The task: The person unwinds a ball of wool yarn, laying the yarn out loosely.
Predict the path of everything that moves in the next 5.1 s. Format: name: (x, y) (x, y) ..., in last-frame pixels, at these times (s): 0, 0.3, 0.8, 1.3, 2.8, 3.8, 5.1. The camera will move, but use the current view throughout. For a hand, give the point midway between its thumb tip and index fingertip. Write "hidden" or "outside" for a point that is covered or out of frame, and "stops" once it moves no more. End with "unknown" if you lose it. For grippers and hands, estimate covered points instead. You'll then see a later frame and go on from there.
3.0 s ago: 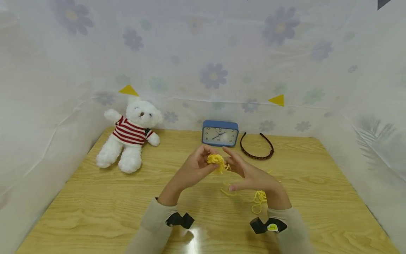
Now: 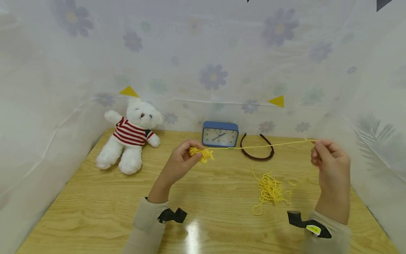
yellow wool yarn ball: (202, 154) (205, 155) (214, 164) (219, 169) (209, 160) (209, 160) (218, 167)
left hand: (205, 153) (207, 154) (217, 161) (223, 166) (212, 159) (212, 159) (219, 164)
right hand: (318, 143) (283, 157) (257, 166) (231, 164) (353, 143) (298, 145) (218, 169)

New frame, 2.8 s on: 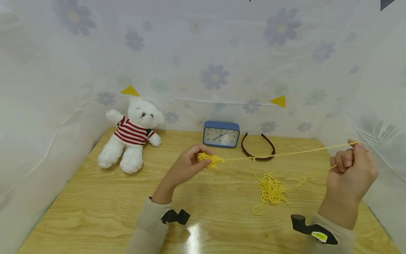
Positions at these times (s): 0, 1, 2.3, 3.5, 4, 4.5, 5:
yellow wool yarn ball: (210, 159) (210, 160) (219, 167) (215, 164) (214, 163) (213, 163) (217, 166)
left hand: (213, 158) (213, 159) (221, 163) stops
right hand: (355, 143) (300, 145) (220, 168) (297, 140) (334, 134) (291, 142) (250, 169)

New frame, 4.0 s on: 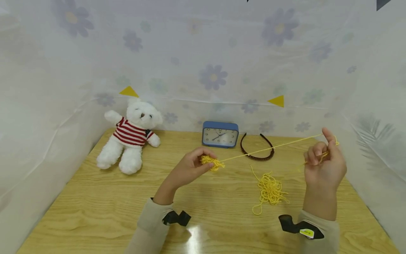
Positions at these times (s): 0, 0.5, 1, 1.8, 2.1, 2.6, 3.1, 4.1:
yellow wool yarn ball: (213, 163) (212, 163) (216, 166) (219, 170) (216, 167) (213, 165) stops
left hand: (216, 162) (216, 162) (218, 163) (223, 169) (220, 165) (218, 163) stops
right hand: (331, 133) (290, 141) (248, 169) (221, 168) (228, 172) (255, 158) (297, 141) (308, 139)

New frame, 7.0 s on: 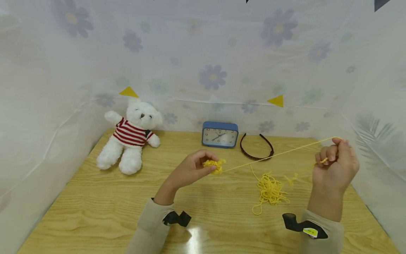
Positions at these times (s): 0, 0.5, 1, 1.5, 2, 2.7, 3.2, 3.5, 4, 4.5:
yellow wool yarn ball: (214, 166) (213, 163) (211, 161) (217, 169) (216, 169) (214, 166) (214, 166) (208, 162) (207, 162) (212, 164)
left hand: (218, 165) (218, 160) (215, 161) (218, 166) (218, 164) (219, 161) (218, 162) (212, 158) (211, 158) (216, 161)
right hand: (342, 141) (317, 138) (276, 155) (242, 172) (223, 171) (259, 158) (319, 137) (343, 141) (323, 137) (266, 156)

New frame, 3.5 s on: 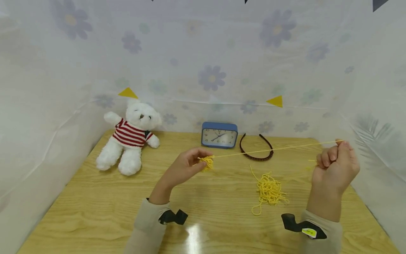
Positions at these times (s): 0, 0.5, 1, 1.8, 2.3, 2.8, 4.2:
yellow wool yarn ball: (207, 163) (206, 163) (210, 165) (218, 171) (215, 172) (215, 173) (208, 155)
left hand: (211, 159) (210, 159) (215, 162) (222, 168) (221, 171) (219, 169) (207, 157)
right hand: (342, 142) (322, 138) (265, 157) (222, 167) (246, 158) (300, 139) (283, 152)

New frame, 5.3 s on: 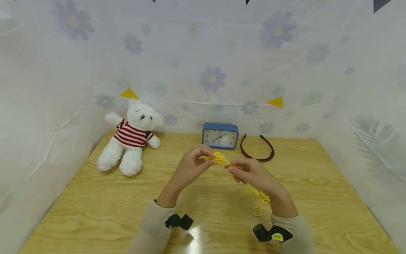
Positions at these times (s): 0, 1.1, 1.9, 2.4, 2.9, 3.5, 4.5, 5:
yellow wool yarn ball: (219, 159) (202, 146) (208, 150) (217, 159) (221, 164) (218, 161) (208, 152) (204, 151)
left hand: (216, 161) (199, 147) (204, 152) (213, 160) (218, 165) (220, 162) (207, 154) (203, 152)
right hand: (230, 168) (319, 140) (282, 157) (245, 179) (231, 164) (247, 161) (339, 142) (345, 145)

